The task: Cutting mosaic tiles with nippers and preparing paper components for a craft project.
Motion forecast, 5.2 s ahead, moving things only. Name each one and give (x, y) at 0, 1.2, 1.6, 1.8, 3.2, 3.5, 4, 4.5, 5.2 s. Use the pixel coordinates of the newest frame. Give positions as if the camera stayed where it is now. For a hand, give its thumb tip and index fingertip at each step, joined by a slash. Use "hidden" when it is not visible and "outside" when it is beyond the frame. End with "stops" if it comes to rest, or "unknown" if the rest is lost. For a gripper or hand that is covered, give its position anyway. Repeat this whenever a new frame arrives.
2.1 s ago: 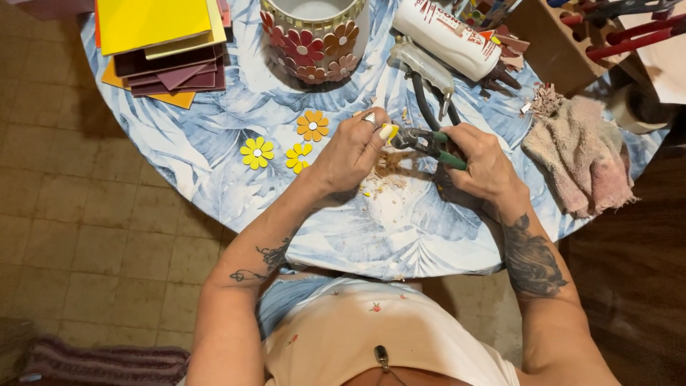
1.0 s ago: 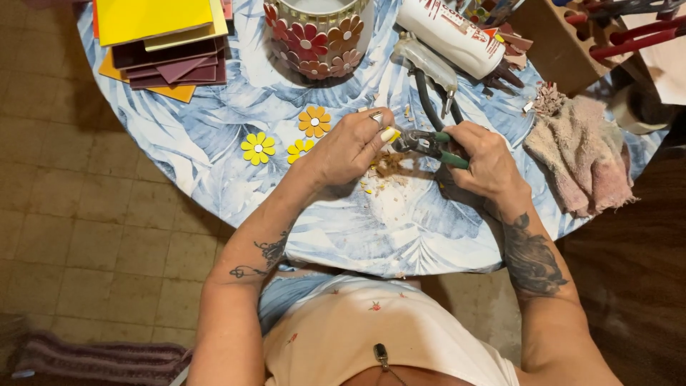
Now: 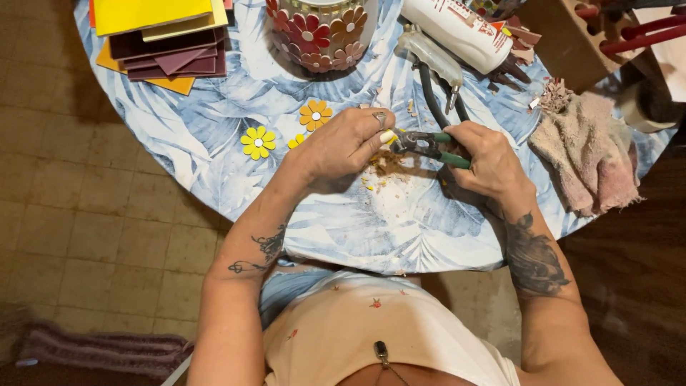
small yellow tile piece: (392, 139) (399, 123) (399, 122) (400, 123) (394, 128) (395, 129) (400, 125) stops
left hand: (390, 131)/(385, 142) (390, 121)/(390, 138) (392, 120)/(391, 136) (392, 121)/(392, 137) (386, 123)/(390, 134) (386, 126)/(394, 134) (394, 124)/(395, 129) (392, 118)/(389, 133) (391, 121)/(390, 138)

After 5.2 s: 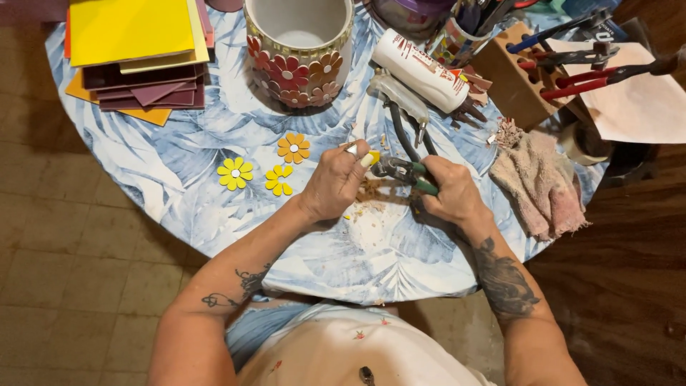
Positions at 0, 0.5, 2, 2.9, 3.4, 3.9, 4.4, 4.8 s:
right hand: (421, 185)/(421, 178) (423, 185)/(413, 162) (417, 187)/(410, 165) (423, 185)/(419, 170) (418, 186)/(424, 183) (421, 185)/(418, 163) (419, 184)/(417, 164) (418, 185)/(419, 170)

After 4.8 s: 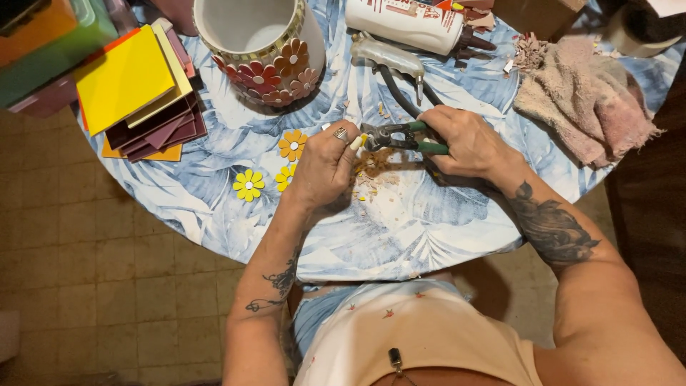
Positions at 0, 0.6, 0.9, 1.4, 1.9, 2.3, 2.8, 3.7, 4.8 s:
green-handled tile nippers: (408, 137) (408, 139) (408, 139) (433, 131) (438, 128) (433, 140) (439, 137) (416, 135) (414, 142)
small yellow tile piece: (363, 138) (363, 141) (362, 141) (385, 156) (392, 163) (392, 166) (392, 167) (361, 139) (363, 144)
left hand: (356, 138)/(358, 150) (355, 142)/(357, 152) (354, 141)/(356, 152) (381, 160)/(381, 170) (382, 165)/(389, 177) (381, 153)/(391, 174) (386, 153)/(386, 176) (350, 136)/(360, 147) (352, 137)/(362, 150)
right hand: (425, 146)/(423, 129) (427, 148)/(428, 138) (429, 146)/(429, 138) (404, 163)/(403, 138) (397, 164)/(400, 137) (394, 175)/(397, 146) (389, 178)/(401, 143) (433, 146)/(420, 127) (425, 151)/(422, 140)

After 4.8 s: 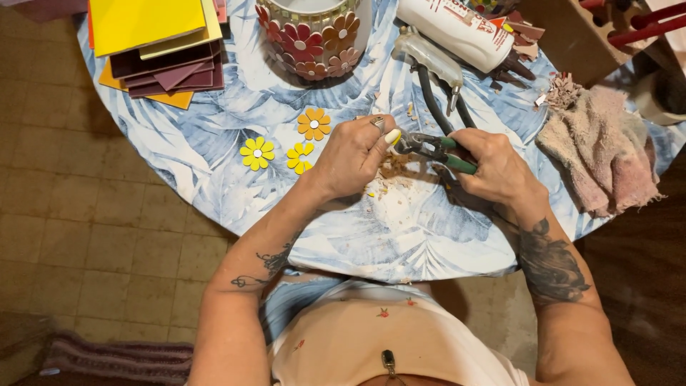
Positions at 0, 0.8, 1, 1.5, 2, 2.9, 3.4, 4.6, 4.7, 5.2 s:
small yellow tile piece: (397, 139) (396, 139) (396, 140) (395, 141) (393, 145) (390, 152) (392, 154) (393, 154) (394, 149) (395, 137)
left hand: (388, 129)/(393, 145) (388, 132)/(396, 140) (387, 132)/(396, 141) (386, 133)/(397, 145) (384, 136)/(400, 139) (385, 141)/(395, 152) (384, 145)/(395, 154) (385, 145)/(393, 151) (384, 140)/(394, 147) (387, 129)/(393, 142)

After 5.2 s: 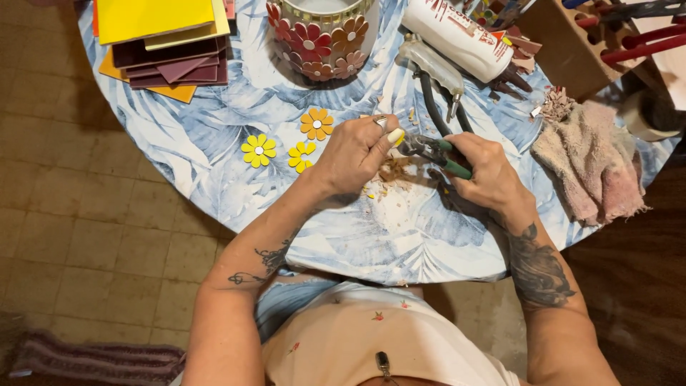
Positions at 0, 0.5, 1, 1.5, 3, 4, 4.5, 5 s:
green-handled tile nippers: (437, 153) (437, 155) (438, 156) (437, 156) (439, 157) (441, 157) (503, 146) (507, 155)
small yellow tile piece: (400, 139) (399, 143) (399, 144) (399, 144) (401, 145) (401, 146) (407, 142) (391, 189)
left hand: (392, 131)/(397, 144) (393, 134)/(400, 144) (391, 136)/(399, 144) (389, 137)/(401, 142) (391, 139)/(402, 145) (391, 139)/(403, 144) (401, 148)/(397, 154) (386, 195)/(366, 203)
right hand: (448, 168)/(441, 148) (449, 167)/(443, 149) (447, 166)/(443, 150) (446, 168)/(443, 151) (448, 167)/(446, 154) (450, 167)/(448, 155) (492, 165)/(533, 136) (433, 188)/(434, 168)

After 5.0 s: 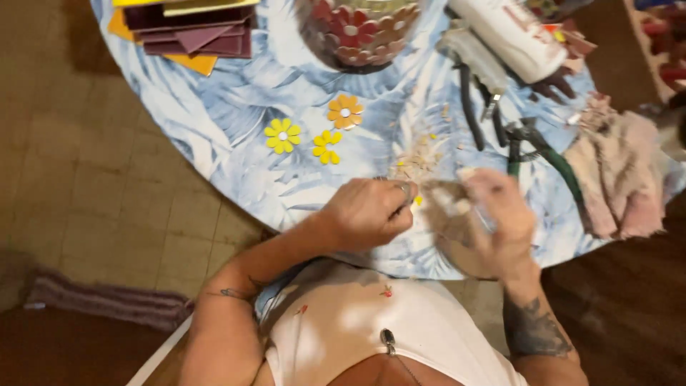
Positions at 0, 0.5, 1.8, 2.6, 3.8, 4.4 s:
small yellow tile piece: (418, 199) (348, 191) (328, 149) stops
left hand: (414, 207)/(391, 209) (339, 189)/(338, 199) (312, 177)/(306, 170) (313, 179)/(308, 171) (306, 175)/(302, 163) (307, 175)/(301, 163)
right hand: (461, 204)/(465, 184) (354, 186)/(348, 180) (326, 160)/(324, 146) (325, 161)/(324, 145) (338, 155)/(342, 146) (337, 151)/(338, 141)

